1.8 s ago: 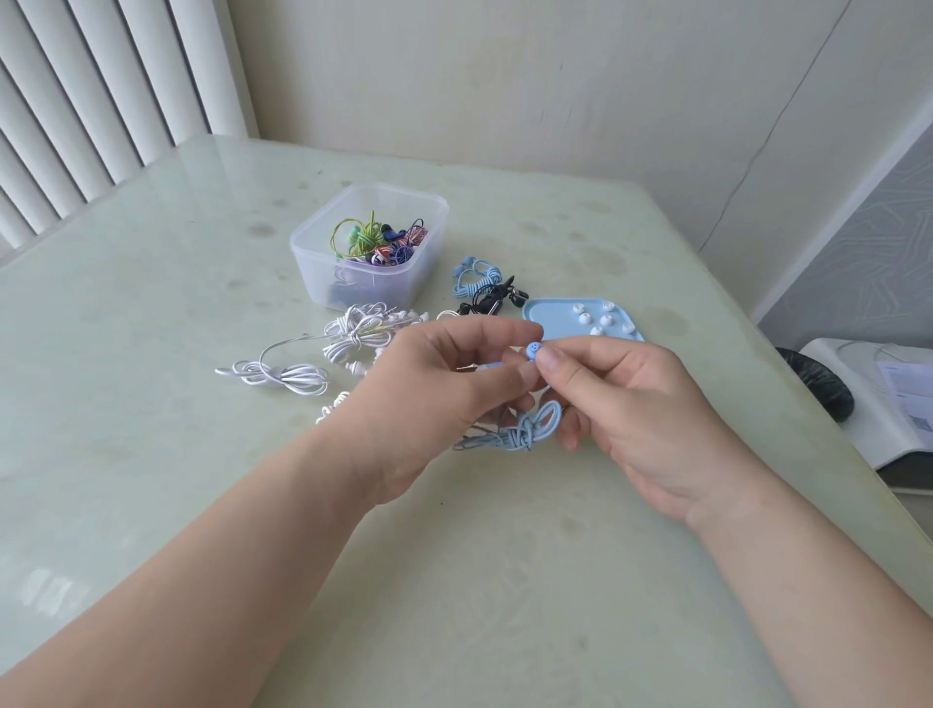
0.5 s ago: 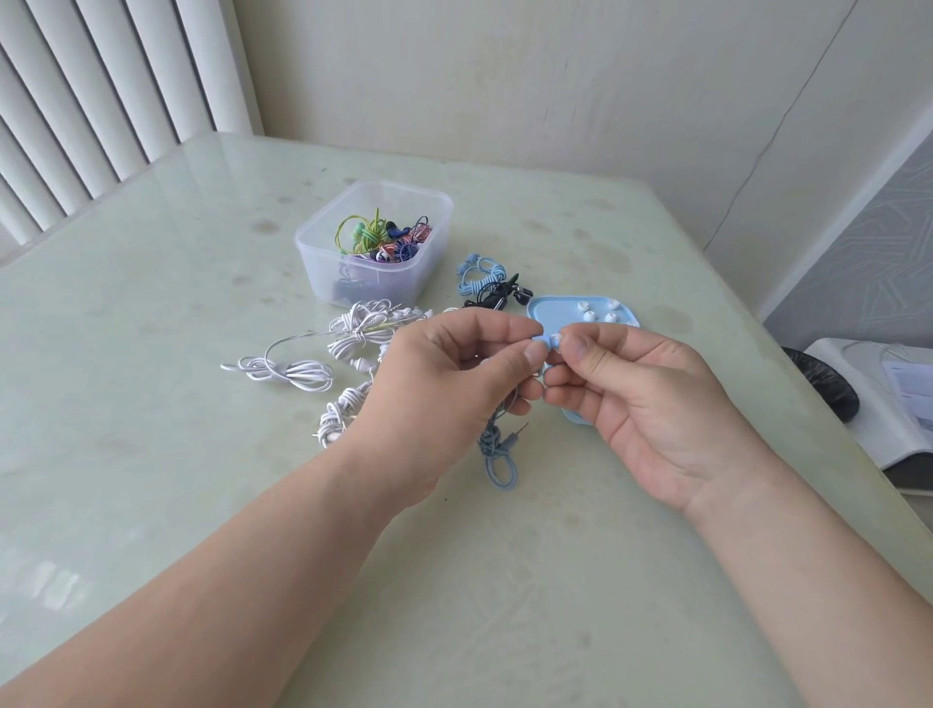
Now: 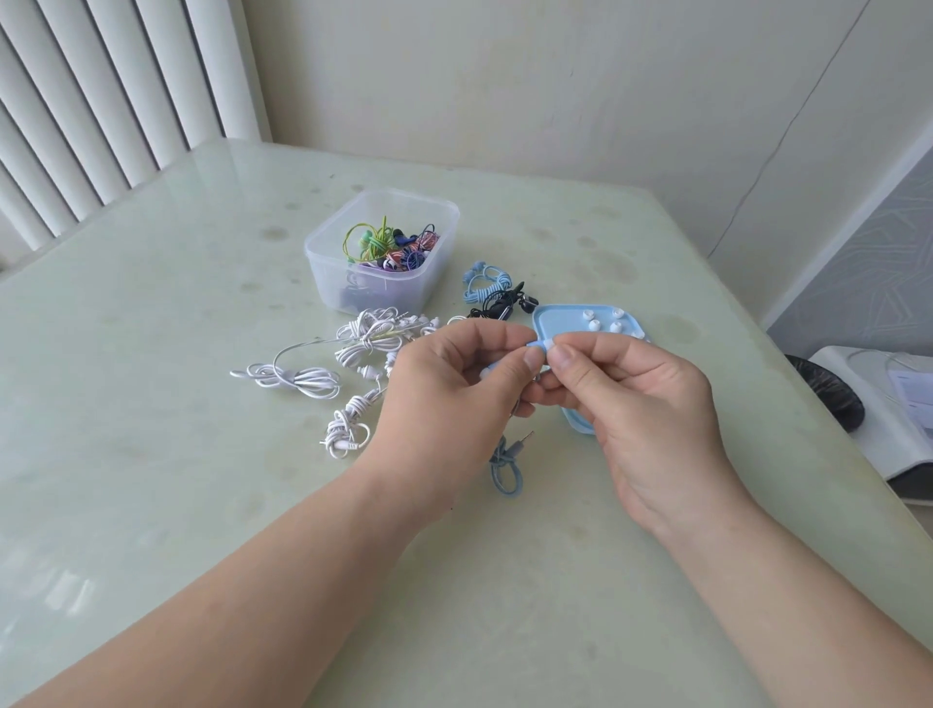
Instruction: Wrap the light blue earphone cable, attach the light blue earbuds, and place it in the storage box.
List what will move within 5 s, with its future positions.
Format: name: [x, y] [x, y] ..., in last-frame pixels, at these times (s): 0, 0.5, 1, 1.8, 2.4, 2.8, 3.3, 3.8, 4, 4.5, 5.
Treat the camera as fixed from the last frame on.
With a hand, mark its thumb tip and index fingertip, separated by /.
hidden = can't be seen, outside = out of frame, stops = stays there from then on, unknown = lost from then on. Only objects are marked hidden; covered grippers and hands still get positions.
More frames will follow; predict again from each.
light blue earphones: [504, 445] [508, 448] [507, 451] [508, 449] [509, 452] [504, 442] [505, 449] [502, 452] [501, 450] [500, 442] [490, 380]
small white ear tip: [548, 345] [559, 347] [558, 351] [560, 349] [555, 363] [546, 352] [549, 351] [546, 365] [545, 370] [548, 365] [515, 287]
left hand: [532, 355]/[536, 353] [540, 361]/[546, 358] [538, 362]/[544, 363] [536, 363]/[545, 363] [534, 373]/[544, 378] [527, 365]/[536, 367] [531, 363]/[536, 364] [525, 375]/[536, 374] [527, 380]/[538, 385] [526, 375]/[538, 376] [499, 307]/[515, 304]
right hand: [558, 355]/[551, 351] [566, 360]/[563, 352] [564, 360]/[562, 360] [568, 365]/[568, 355] [559, 369]/[560, 371] [557, 363]/[555, 362] [562, 358]/[551, 362] [554, 378]/[547, 354] [551, 377]/[545, 360] [562, 368]/[544, 362] [497, 426]/[505, 378]

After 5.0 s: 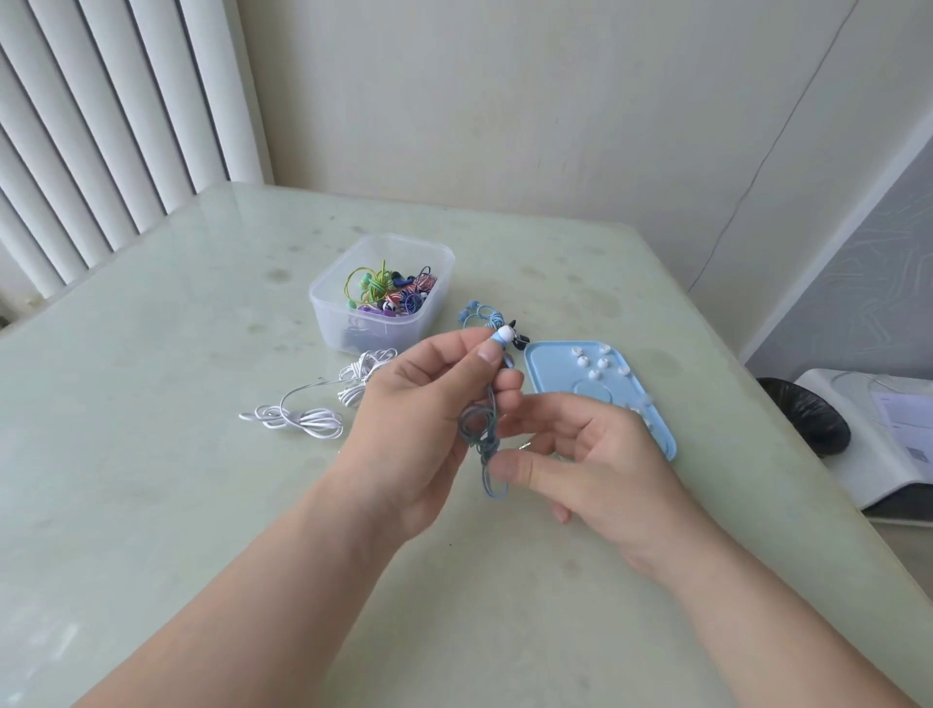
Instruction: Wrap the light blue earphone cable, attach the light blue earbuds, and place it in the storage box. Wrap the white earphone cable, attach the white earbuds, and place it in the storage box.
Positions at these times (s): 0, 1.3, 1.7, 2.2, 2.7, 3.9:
light blue earphones: [484, 420] [419, 320] [420, 266] [408, 281] stops
white earphones, looped cable: [297, 420] [297, 420] [297, 420] [297, 420] [300, 403] [484, 377]
left hand: [492, 354]/[506, 349] [426, 314]/[440, 326] [407, 268]/[399, 276] [371, 257]/[377, 258] [332, 438]/[323, 387] [522, 288]/[505, 357]
right hand: [491, 465]/[498, 418] [470, 325]/[445, 289] [447, 291]/[434, 274] [442, 318]/[428, 326] [410, 400]/[401, 421] [527, 410]/[507, 401]

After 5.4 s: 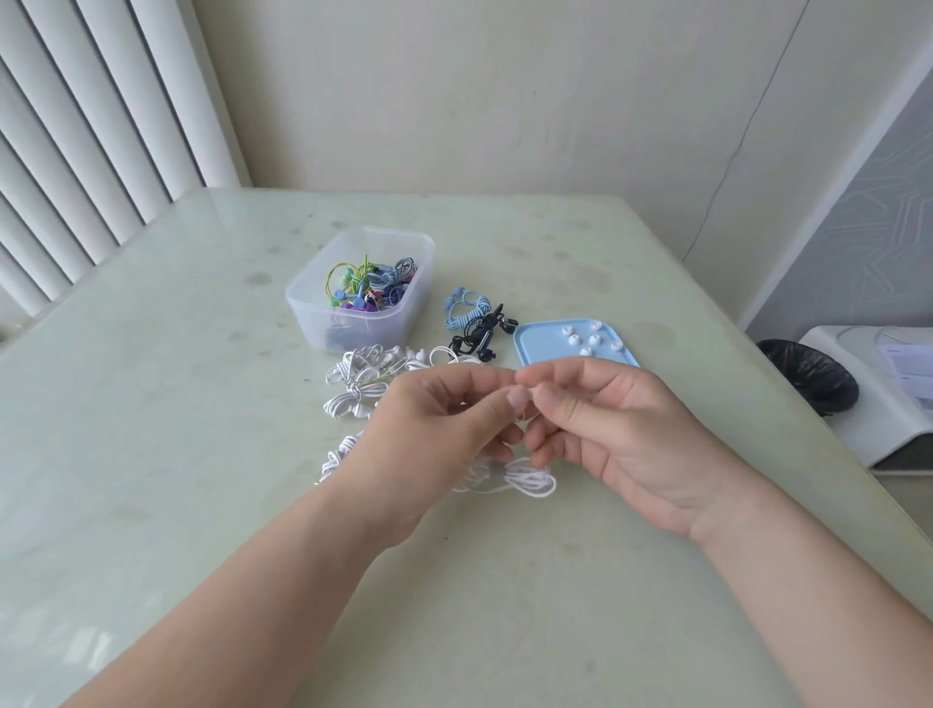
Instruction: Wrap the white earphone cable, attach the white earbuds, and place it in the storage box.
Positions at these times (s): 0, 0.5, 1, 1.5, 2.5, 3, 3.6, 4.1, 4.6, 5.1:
small white ear tip: hidden hidden [561, 390] [561, 389] [531, 395] [533, 397] [535, 411] [531, 406] [525, 393] [493, 372]
left hand: [516, 399]/[529, 396] [503, 375]/[502, 375] [497, 399]/[499, 399] [506, 401]/[508, 395] [512, 405]/[519, 397] [507, 401]/[517, 398] [514, 414]/[523, 412] [511, 407]/[526, 409] [508, 406]/[514, 394] [496, 398]/[496, 376]
right hand: [540, 398]/[519, 392] [539, 401]/[532, 396] [629, 356]/[611, 327] [568, 375]/[561, 389] [539, 407]/[539, 385] [547, 400]/[538, 391] [546, 416]/[533, 404] [539, 413]/[536, 395] [534, 397]/[531, 392] [556, 385]/[554, 392]

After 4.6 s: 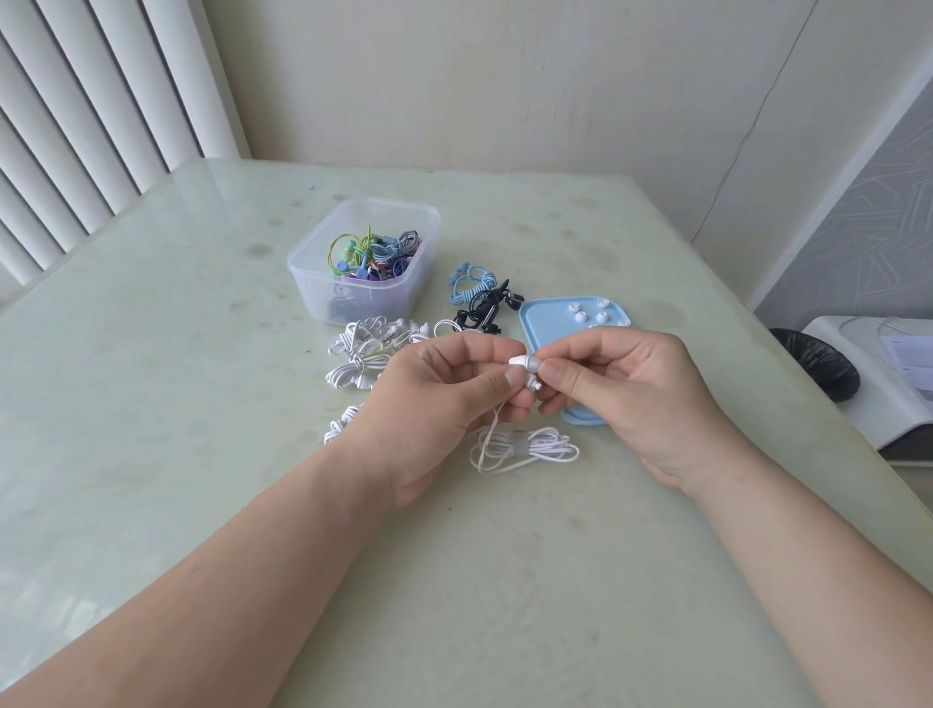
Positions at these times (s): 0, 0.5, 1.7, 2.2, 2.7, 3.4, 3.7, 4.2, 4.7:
white earphones, looped cable: [523, 444] [523, 444] [523, 443] [523, 444] [522, 443] [522, 444] [522, 443] [523, 442] [523, 406]
small white ear tip: [534, 363] [500, 342] [507, 340] [507, 340] [507, 341] [505, 348] [502, 342] [506, 342] hidden
left hand: [515, 378]/[521, 366] [503, 370]/[502, 348] [513, 371]/[508, 340] [511, 369]/[506, 340] [512, 370]/[506, 343] [512, 375]/[502, 352] [508, 370]/[498, 347] [507, 371]/[499, 346] [494, 366]/[497, 346]
right hand: [542, 369]/[538, 365] [562, 360]/[560, 368] [536, 366]/[535, 362] [540, 360]/[536, 365] [540, 360]/[536, 367] [538, 368]/[537, 372] [544, 366]/[538, 371] [532, 358]/[529, 346] [513, 422]/[535, 409]

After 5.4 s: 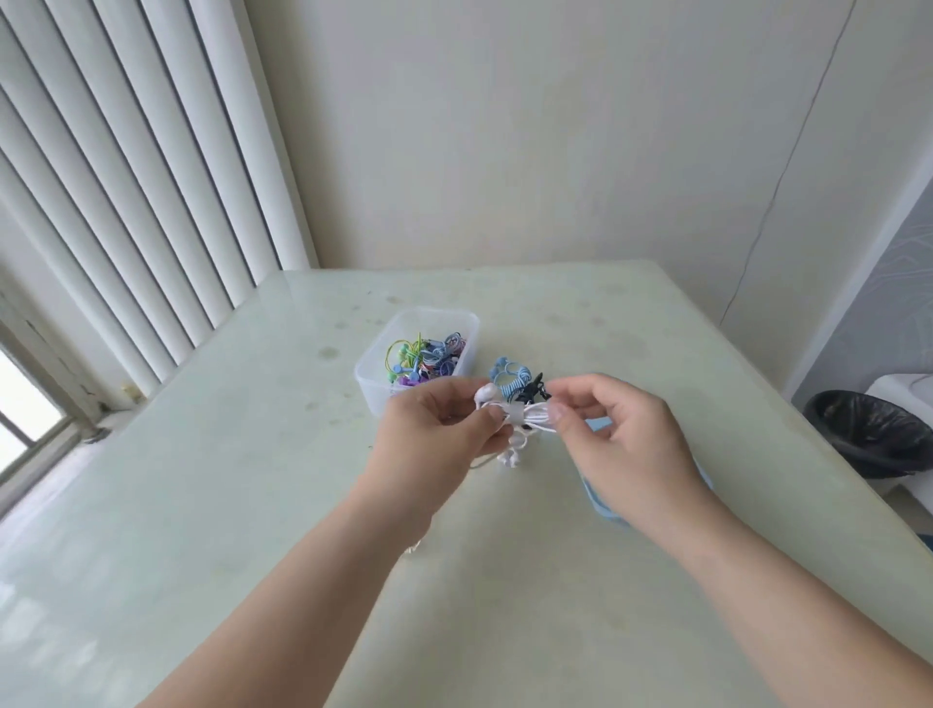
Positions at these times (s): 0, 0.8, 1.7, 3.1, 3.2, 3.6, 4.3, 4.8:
white earphones, looped cable: [515, 415] [426, 372] [409, 365] stops
white earphones, tightly wound cable: [417, 543] [417, 543] [479, 502] [559, 513] [558, 512] [557, 511] [555, 516] [556, 519]
small white ear tip: hidden hidden hidden [661, 450] [634, 442] [610, 444] [612, 452] [612, 452]
left hand: [490, 414]/[494, 398] [406, 355]/[395, 378] [488, 467]/[535, 452] [591, 453]/[599, 446] [589, 453]/[599, 445] [591, 456]/[596, 446] [589, 459]/[596, 456] [594, 462]/[596, 460]
right hand: [553, 407]/[545, 393] [486, 368]/[474, 362] [531, 467]/[522, 442] [669, 455]/[671, 458] [640, 452]/[642, 446] [616, 455]/[608, 440] [622, 461]/[606, 450] [621, 458]/[605, 449]

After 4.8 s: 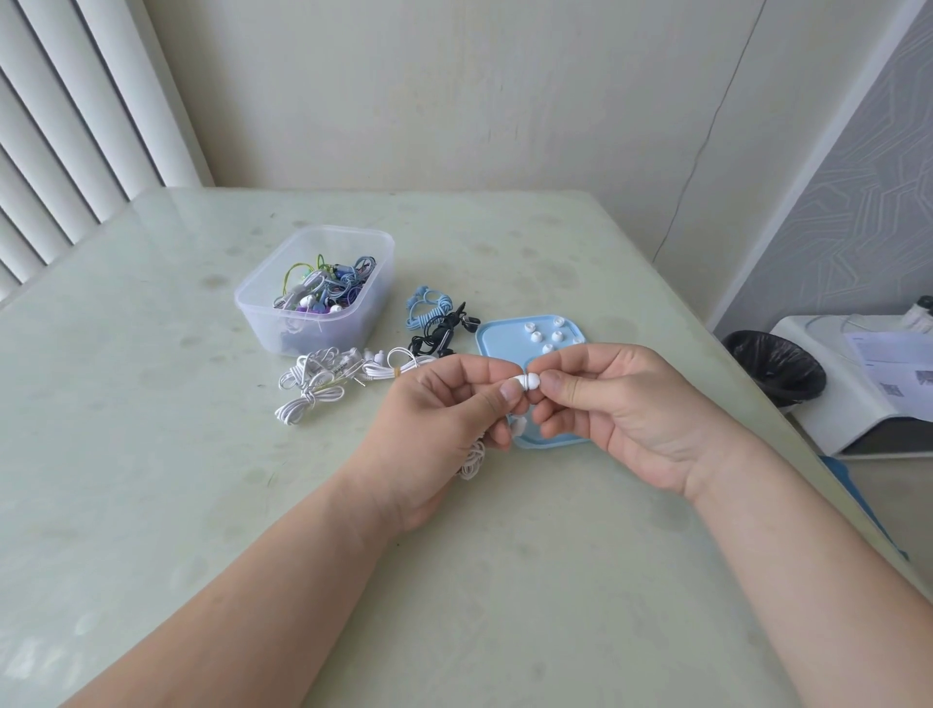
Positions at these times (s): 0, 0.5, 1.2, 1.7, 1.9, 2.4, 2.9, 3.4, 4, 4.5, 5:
white earphones, tightly wound cable: [472, 455] [474, 458] [472, 454] [470, 449] [469, 440] [475, 438] [446, 457] [461, 445] [468, 447] [480, 434] [484, 436]
small white ear tip: [534, 381] [529, 374] [513, 365] [513, 361] [497, 364] hidden hidden hidden hidden hidden hidden
small white ear tip: hidden hidden hidden hidden hidden [586, 385] [589, 382] [495, 371] [518, 358] [513, 359] [510, 362]
left hand: [515, 392]/[518, 391] [507, 384]/[507, 380] [500, 373]/[496, 372] [498, 375]/[500, 370] [488, 373]/[497, 357] [478, 376]/[493, 374] [462, 385]/[471, 394] [504, 375]/[496, 361] [496, 380]/[496, 384] [491, 369]/[493, 368] [491, 367]/[491, 369]
right hand: [543, 387]/[527, 379] [538, 385]/[526, 366] [525, 379]/[513, 369] [525, 370]/[518, 362] [526, 381]/[511, 367] [610, 371]/[582, 361] [601, 368]/[594, 380] [503, 380]/[499, 381] [527, 365]/[517, 363] [523, 368]/[512, 361] [516, 375]/[507, 366]

